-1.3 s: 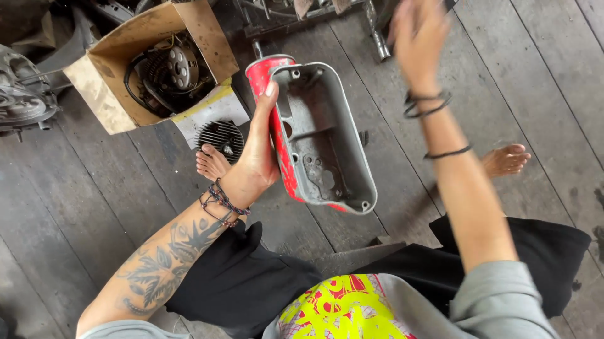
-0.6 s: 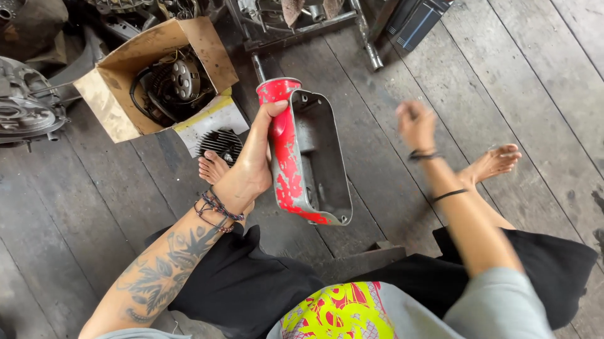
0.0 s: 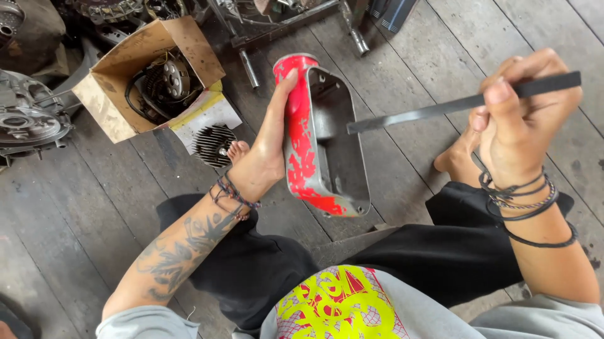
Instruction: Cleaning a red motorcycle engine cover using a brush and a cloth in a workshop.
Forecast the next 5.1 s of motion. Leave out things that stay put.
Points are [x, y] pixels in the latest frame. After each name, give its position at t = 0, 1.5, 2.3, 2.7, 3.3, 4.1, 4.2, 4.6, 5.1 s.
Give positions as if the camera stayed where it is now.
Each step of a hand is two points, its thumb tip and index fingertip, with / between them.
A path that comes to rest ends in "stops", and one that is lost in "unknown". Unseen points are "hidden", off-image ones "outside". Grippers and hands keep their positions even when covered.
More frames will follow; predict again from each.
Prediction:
red metal engine cover: [321, 139] [334, 114] [335, 121] [338, 112] [334, 127] [351, 161] [350, 163] [341, 152] [336, 154]
long black cleaning brush: [462, 104] [375, 142] [376, 139] [378, 133] [405, 161] [401, 132] [418, 127] [422, 127] [425, 131]
round finned cylinder head: [215, 146] [215, 146] [214, 159] [205, 160] [214, 142] stops
left hand: [292, 77]/[323, 94] [303, 110]/[302, 96] [220, 157]/[229, 145] [210, 165]/[216, 136] [326, 136]/[314, 113] [339, 149]/[321, 100] [339, 154]/[327, 98] [326, 144]/[317, 86] [324, 145]/[315, 86]
right hand: [492, 86]/[507, 88] [349, 119]/[361, 124] [356, 123]/[345, 114] [358, 118]/[347, 103] [386, 106]/[367, 117] [401, 135]/[400, 132] [416, 124]/[417, 123] [419, 123]/[424, 127] [425, 123]/[430, 130]

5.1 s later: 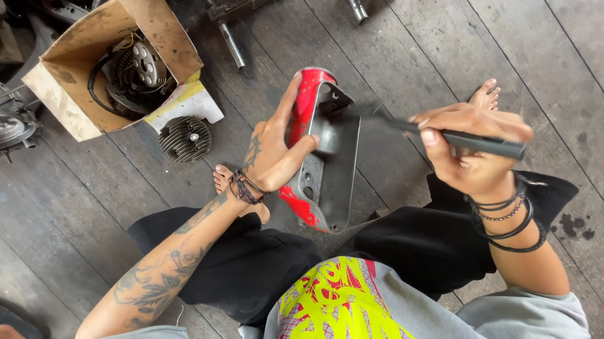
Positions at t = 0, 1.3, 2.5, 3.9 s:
red metal engine cover: [323, 153] [324, 157] [322, 156] [301, 133]
long black cleaning brush: [425, 130] [391, 144] [418, 143] [358, 168]
left hand: [309, 143]/[297, 72] [315, 154]/[298, 72] [317, 160]/[298, 78] [295, 152]/[271, 120]
right hand: [424, 121]/[430, 129] [388, 138]/[390, 147] [408, 136]/[415, 143] [354, 161]/[364, 166]

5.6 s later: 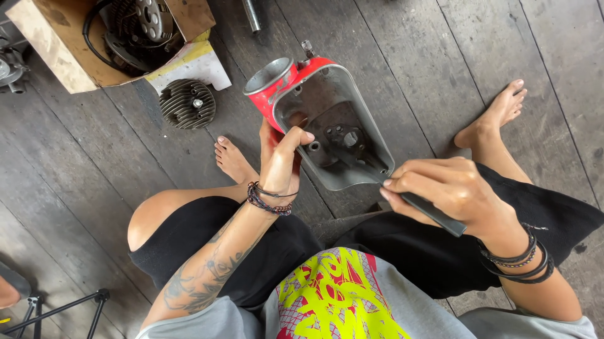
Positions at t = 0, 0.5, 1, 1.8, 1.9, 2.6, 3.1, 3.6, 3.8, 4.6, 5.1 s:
red metal engine cover: [321, 122] [321, 124] [321, 121] [318, 116] [318, 118] [316, 117] [320, 117] [320, 116] [300, 104] [332, 82] [339, 79]
long black cleaning brush: [392, 184] [394, 170] [393, 176] [387, 174] [383, 176] [399, 161] [395, 174] [396, 175] [426, 168] [367, 186] [401, 193]
left hand: [303, 139]/[295, 108] [303, 141]/[295, 109] [302, 134]/[294, 111] [309, 133]/[283, 103] [312, 137]/[288, 105] [304, 136]/[290, 104] [305, 133]/[290, 103] [301, 123]/[292, 101] [288, 103]/[275, 81] [318, 112]/[302, 55] [322, 116]/[304, 42]
right hand: [391, 188]/[401, 190] [394, 172]/[406, 178] [396, 178]/[403, 182] [387, 170]/[394, 184] [385, 174]/[391, 185] [403, 161]/[414, 172] [396, 174]/[410, 186] [398, 178]/[412, 183] [413, 178]/[430, 167] [356, 196]/[369, 185] [385, 199]/[399, 187]

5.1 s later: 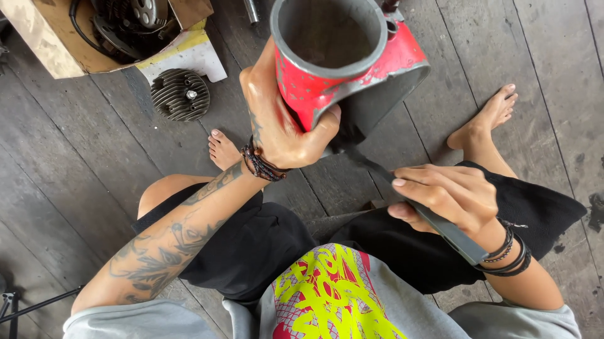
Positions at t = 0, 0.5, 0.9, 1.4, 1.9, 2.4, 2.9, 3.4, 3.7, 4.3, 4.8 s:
red metal engine cover: [347, 71] [342, 69] [349, 70] [349, 74] [334, 86] [299, 65] [287, 53] [277, 49] [296, 47] [289, 46] [295, 57]
long black cleaning brush: [404, 190] [373, 179] [372, 192] [368, 191] [359, 195] [387, 203] [387, 206] [403, 192] [401, 189] [406, 188] [385, 191]
left hand: [327, 109]/[313, 31] [326, 107]/[297, 16] [334, 105]/[311, 15] [330, 109]/[316, 26] [320, 109]/[317, 52] [288, 68]/[240, 28] [276, 57]/[228, 22] [266, 64]/[207, 21] [287, 78]/[265, 13] [283, 58]/[224, 6] [295, 40]/[247, 9]
right hand: [387, 196]/[402, 184] [363, 187]/[378, 180] [368, 185]/[375, 188] [361, 182]/[368, 185] [355, 191]/[364, 194] [393, 222]/[392, 212] [391, 226]/[393, 219] [409, 213]/[412, 211] [410, 211]/[412, 207] [414, 208]/[416, 205] [386, 206]/[391, 206]

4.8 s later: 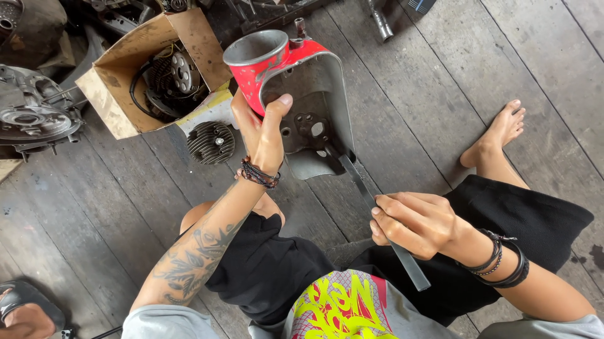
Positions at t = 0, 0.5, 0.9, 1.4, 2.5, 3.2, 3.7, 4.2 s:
red metal engine cover: [294, 104] [317, 125] [347, 158] [355, 171] [361, 178] [355, 174] [356, 170] [355, 165]
long black cleaning brush: [375, 205] [415, 209] [455, 169] [506, 153] [424, 187] [479, 172] [415, 176] [427, 178]
left hand: [292, 91]/[255, 74] [299, 91]/[304, 96] [333, 112]/[317, 74] [349, 128]/[330, 97] [363, 129]/[339, 96] [350, 129]/[331, 96] [361, 126]/[334, 94] [349, 129]/[324, 89]
right hand: [375, 218]/[384, 218] [408, 217]/[417, 209] [436, 166]/[456, 160] [486, 145]/[479, 141] [413, 182]/[414, 182] [462, 170]/[471, 166] [404, 172]/[403, 170] [409, 170]/[413, 167]

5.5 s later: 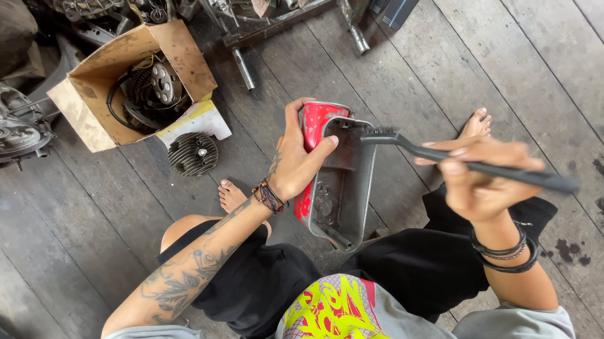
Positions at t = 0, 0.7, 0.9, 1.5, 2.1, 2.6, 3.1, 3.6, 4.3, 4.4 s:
red metal engine cover: [334, 175] [337, 172] [339, 175] [340, 184] [305, 129] [314, 124] [302, 103] [324, 100] [363, 177] [367, 172]
long black cleaning brush: [462, 163] [370, 193] [374, 185] [367, 192] [378, 192] [350, 194] [487, 112] [414, 91] [420, 88] [418, 82]
left hand: [329, 141]/[309, 101] [329, 130]/[310, 94] [335, 131]/[317, 95] [343, 138]/[326, 103] [276, 94]/[263, 90] [289, 96]/[282, 86] [249, 76]/[262, 65] [267, 90]/[279, 78] [314, 139]/[337, 152] [337, 168]/[340, 156]
right hand: [443, 157]/[466, 150] [360, 188]/[383, 201] [365, 173]/[386, 186] [354, 175]/[374, 189] [374, 200]/[376, 193] [340, 214]/[345, 190] [536, 151]/[497, 124] [396, 115]/[414, 94] [416, 128]/[420, 102] [414, 124]/[419, 96]

